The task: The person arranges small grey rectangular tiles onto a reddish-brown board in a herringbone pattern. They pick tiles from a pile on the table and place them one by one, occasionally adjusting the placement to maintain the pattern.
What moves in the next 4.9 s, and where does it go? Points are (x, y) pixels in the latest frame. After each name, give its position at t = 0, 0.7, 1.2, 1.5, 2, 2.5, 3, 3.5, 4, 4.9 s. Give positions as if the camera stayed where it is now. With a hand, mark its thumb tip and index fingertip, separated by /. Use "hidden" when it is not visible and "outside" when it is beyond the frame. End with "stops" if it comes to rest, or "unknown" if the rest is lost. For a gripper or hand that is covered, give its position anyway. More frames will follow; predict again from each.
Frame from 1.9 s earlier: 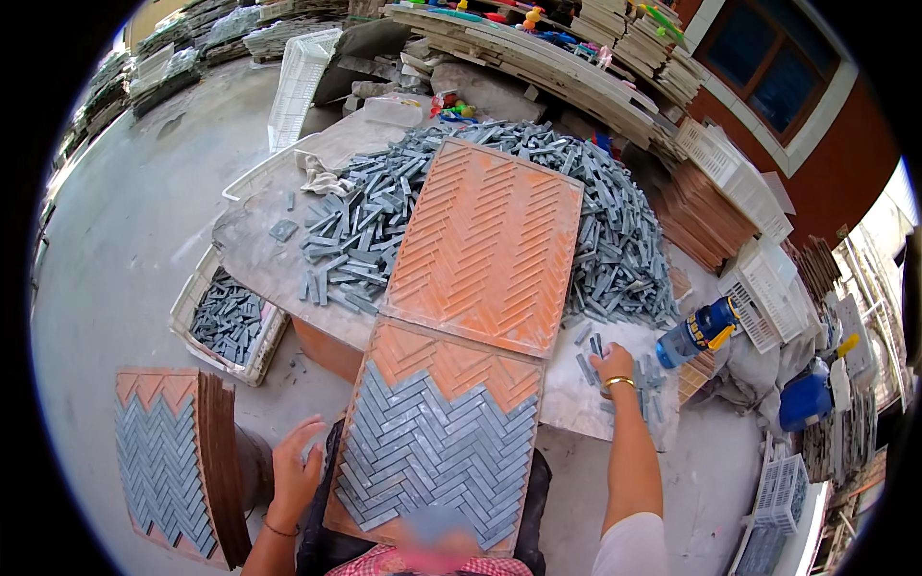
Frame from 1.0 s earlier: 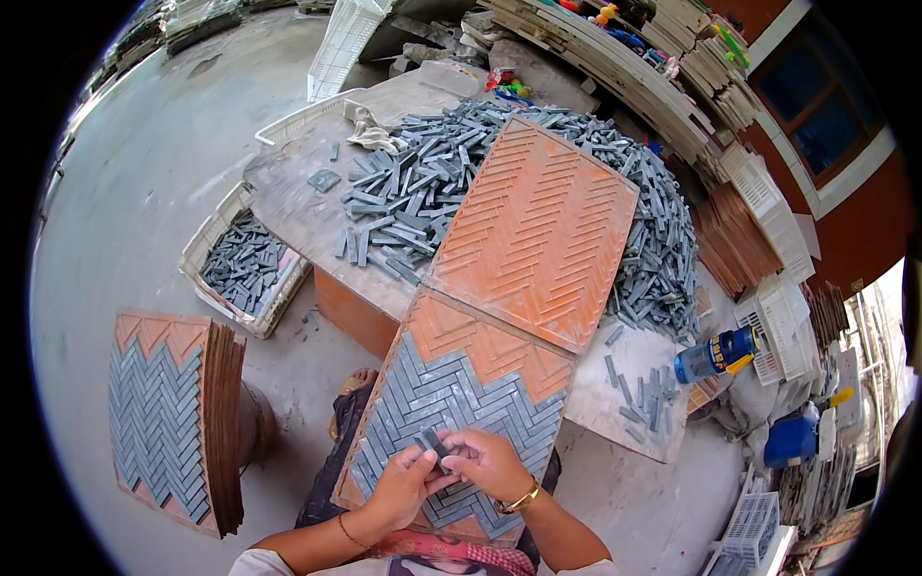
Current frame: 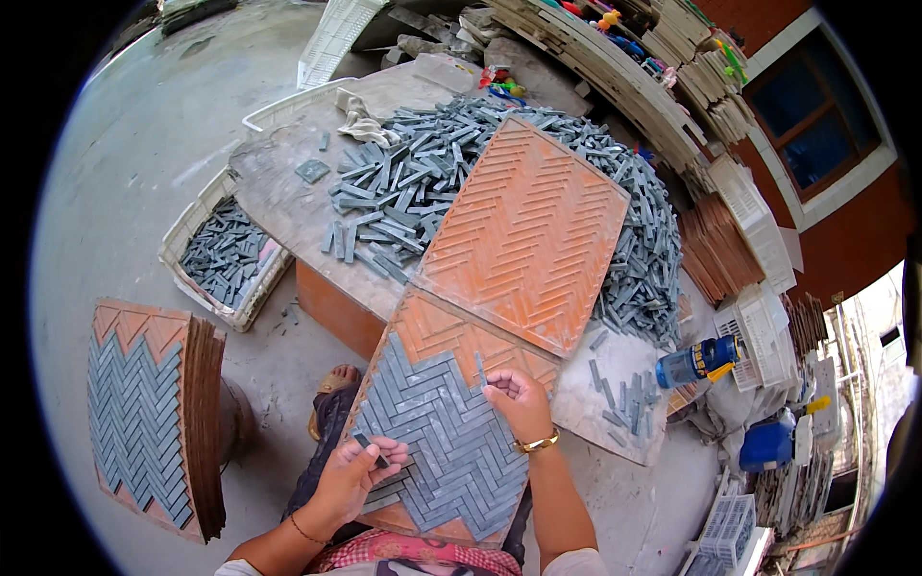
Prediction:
small grey rectangular tile: (372, 451) (372, 453) (402, 450) (433, 399) (412, 338) (407, 331) hidden hidden hidden hidden
small grey rectangular tile: hidden hidden hidden hidden hidden hidden (381, 262) (385, 260) (444, 379) (543, 399)
small grey rectangular tile: hidden hidden hidden hidden hidden hidden hidden hidden (395, 391) (354, 447)
left hand: (375, 445)/(391, 443) (375, 447)/(395, 444) (403, 462)/(404, 446) (379, 437)/(377, 406) (365, 449)/(369, 429) (419, 398)/(422, 356) (426, 395)/(423, 352) (419, 376)/(404, 329) (399, 381)/(430, 348) (361, 448)/(377, 407)
right hand: (485, 390)/(488, 382) (469, 378)/(472, 370) (407, 456)/(404, 438) (425, 407)/(430, 392) (414, 353)/(423, 342) (425, 336)/(426, 320) (387, 279)/(398, 259) (394, 278)/(404, 268) (443, 401)/(445, 379) (550, 410)/(523, 389)

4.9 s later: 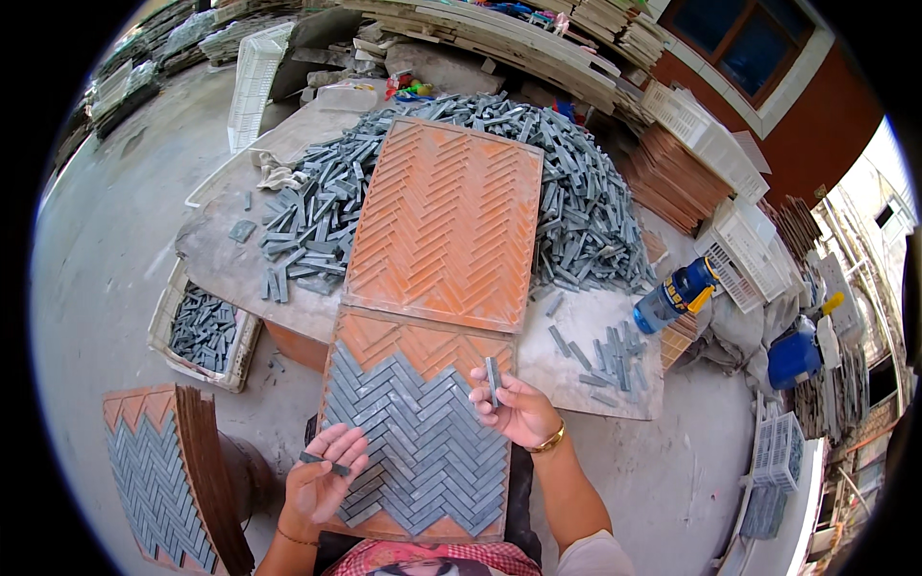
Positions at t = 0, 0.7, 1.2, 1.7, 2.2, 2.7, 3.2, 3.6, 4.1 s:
small grey rectangular tile: (493, 380) (488, 372) (484, 336) (469, 372) (467, 373) (466, 375) hidden hidden hidden
small grey rectangular tile: (326, 465) (317, 465) (312, 465) (318, 465) (322, 467) (331, 468) (421, 468) (547, 347) (542, 354)
left hand: (329, 464)/(340, 425) (319, 466)/(331, 427) (314, 465)/(324, 428) (321, 466)/(332, 428) (324, 468)/(334, 430) (330, 469)/(344, 433) (400, 482)/(420, 458) (356, 463)/(355, 429) (403, 414)/(385, 364)
right hand: (504, 390)/(473, 375) (489, 382)/(481, 362) (491, 348)/(489, 333) (474, 384)/(478, 370) (473, 378)/(470, 365) (479, 358)/(475, 343) (420, 478)/(420, 459) (542, 358)/(552, 350) (484, 373)/(510, 331)

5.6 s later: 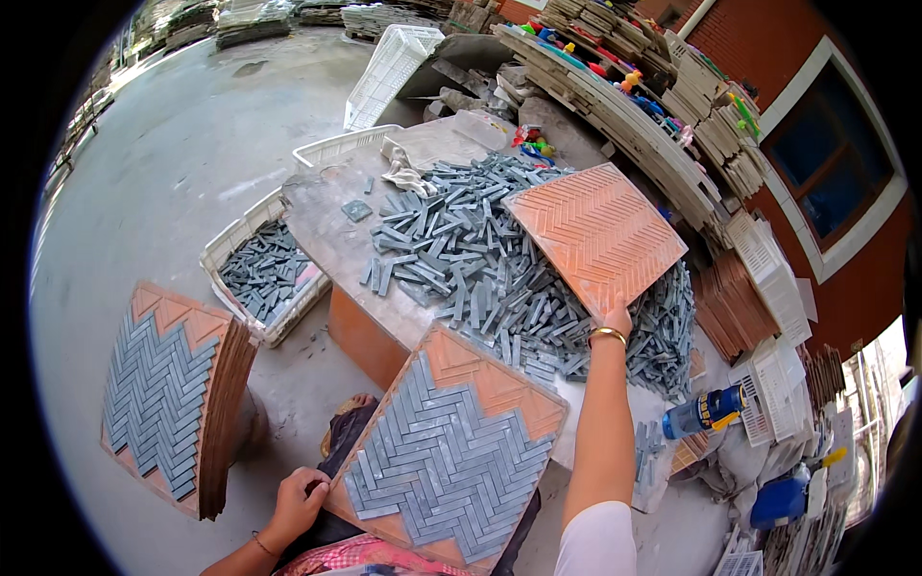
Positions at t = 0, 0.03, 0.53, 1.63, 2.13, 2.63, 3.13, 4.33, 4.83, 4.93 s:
reddish-brown board with grey herringbone tiles: (448, 446) (449, 448) (450, 446) (362, 425) (370, 419) (361, 409) (210, 414) (172, 396) (160, 391) (158, 392)
reddish-brown grooved herringbone board: (595, 235) (598, 234) (573, 256) stops
left hand: (325, 487)/(326, 483) (325, 487)/(326, 482) (328, 484)/(330, 479) (276, 441)/(281, 414) (283, 434)/(283, 415) (263, 442)/(276, 436) (183, 508)/(195, 506) (152, 495)/(165, 499) (121, 464)/(130, 455) (124, 467)/(131, 457)
right hand: (616, 295)/(609, 299) (615, 294)/(609, 299) (552, 472)/(553, 467) (445, 511)/(435, 502) (497, 420)/(490, 438) (493, 422)/(480, 428) (294, 325)/(316, 349) (215, 279)/(225, 281) (211, 326)/(216, 316) (213, 331)/(216, 320)

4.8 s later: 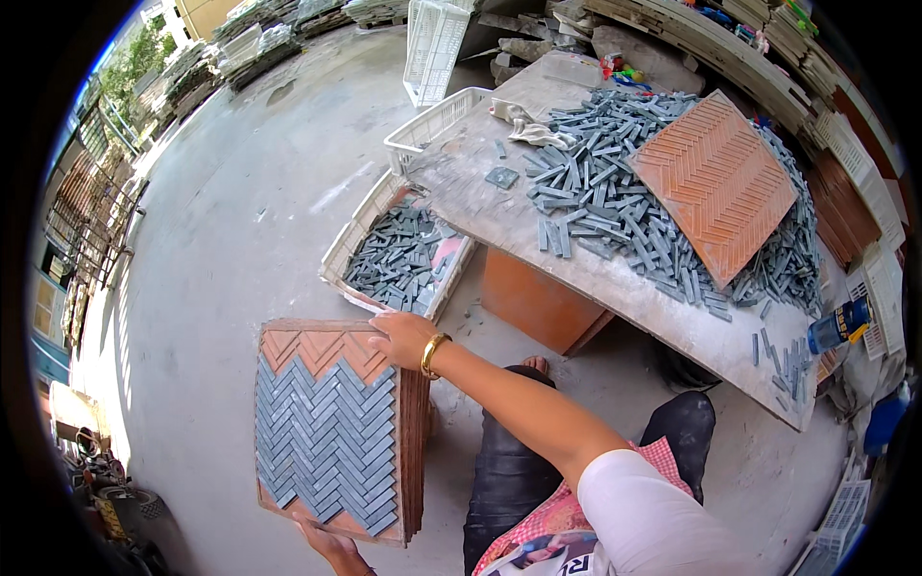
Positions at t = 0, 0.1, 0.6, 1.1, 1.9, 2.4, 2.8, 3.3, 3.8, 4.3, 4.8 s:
reddish-brown board with grey herringbone tiles: (331, 428) (330, 430) (323, 429) (328, 430) (318, 417) (316, 401) stops
reddish-brown grooved herringbone board: (716, 183) (716, 183) (716, 183) (716, 183) (716, 183) (716, 183) (724, 188) (748, 286) (659, 429) (668, 388) (672, 378)
left hand: (289, 511)/(295, 495) (292, 512)/(296, 496) (231, 484)/(247, 472) (236, 478)/(252, 467) (262, 508)/(270, 482) (446, 490)/(447, 482) (544, 454)/(528, 426) (506, 424)/(515, 407) (556, 435)/(562, 406) (561, 352)/(555, 326) (627, 219)/(617, 193)
right hand: (373, 342)/(373, 329) (378, 346)/(375, 333) (372, 336)/(370, 312) (356, 351)/(368, 310) (602, 393)/(589, 393) (634, 376)/(630, 361) (718, 247)/(712, 255) (762, 361)/(752, 330) (680, 482)/(665, 469) (709, 413)/(717, 403) (743, 232)/(767, 240)

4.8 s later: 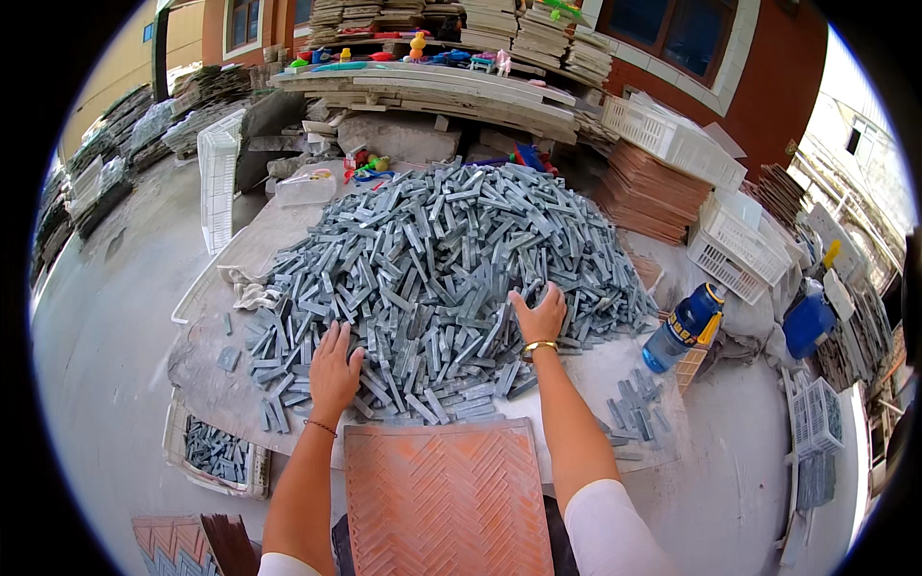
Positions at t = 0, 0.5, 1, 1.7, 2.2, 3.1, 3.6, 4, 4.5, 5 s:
handful of grey tiles: hidden hidden hidden hidden hidden (427, 363) (408, 369) (432, 461) (436, 507) (440, 499)
left hand: (354, 351)/(338, 325) (337, 341)/(322, 323) (331, 339)/(318, 323) (331, 334)/(319, 323) (372, 372)/(360, 354) (407, 343)/(378, 335) (406, 365)/(389, 342) (437, 458)/(433, 431) (431, 509)/(422, 475) (420, 506)/(415, 472)
right hand: (508, 292)/(545, 282) (468, 308)/(505, 284) (469, 306)/(498, 287) (453, 310)/(479, 292) (412, 369)/(428, 331) (430, 347)/(441, 311) (412, 374)/(421, 342) (438, 471)/(440, 436) (429, 502)/(420, 470) (471, 494)/(453, 471)

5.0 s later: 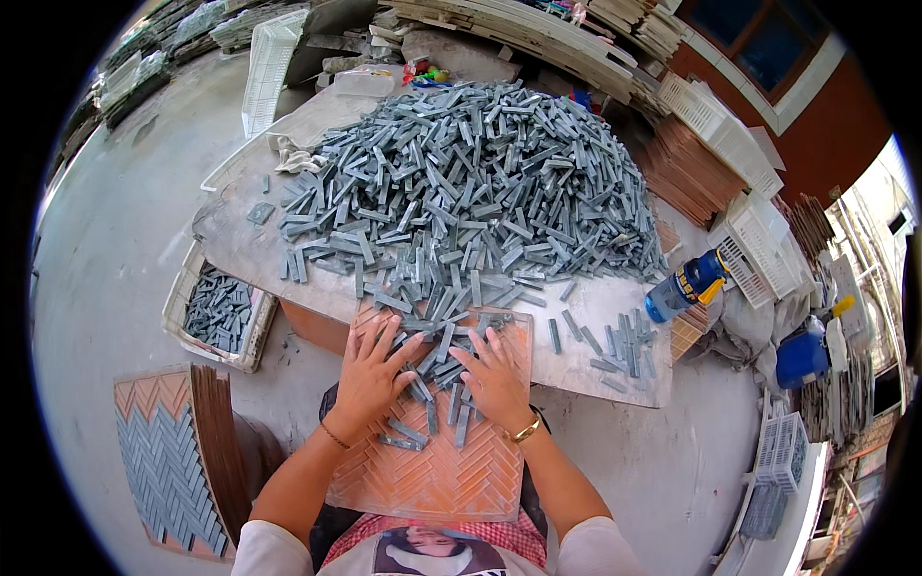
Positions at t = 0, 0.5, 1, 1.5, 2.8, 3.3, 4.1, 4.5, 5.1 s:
left hand: (413, 382)/(419, 346) (364, 482)/(364, 448) (378, 507)/(381, 489) (408, 484)/(423, 475) (428, 491)/(424, 493) (423, 488)/(421, 492) (423, 490)/(426, 490) (422, 488)/(425, 491) (432, 485)/(435, 493)
right hand: (463, 383)/(454, 355) (506, 457)/(505, 440) (480, 409)/(462, 398) (440, 487)/(436, 473) (584, 343)/(592, 334) (528, 337)/(542, 337) (606, 374)/(618, 361) (609, 347)/(611, 345) (590, 343)/(599, 331)

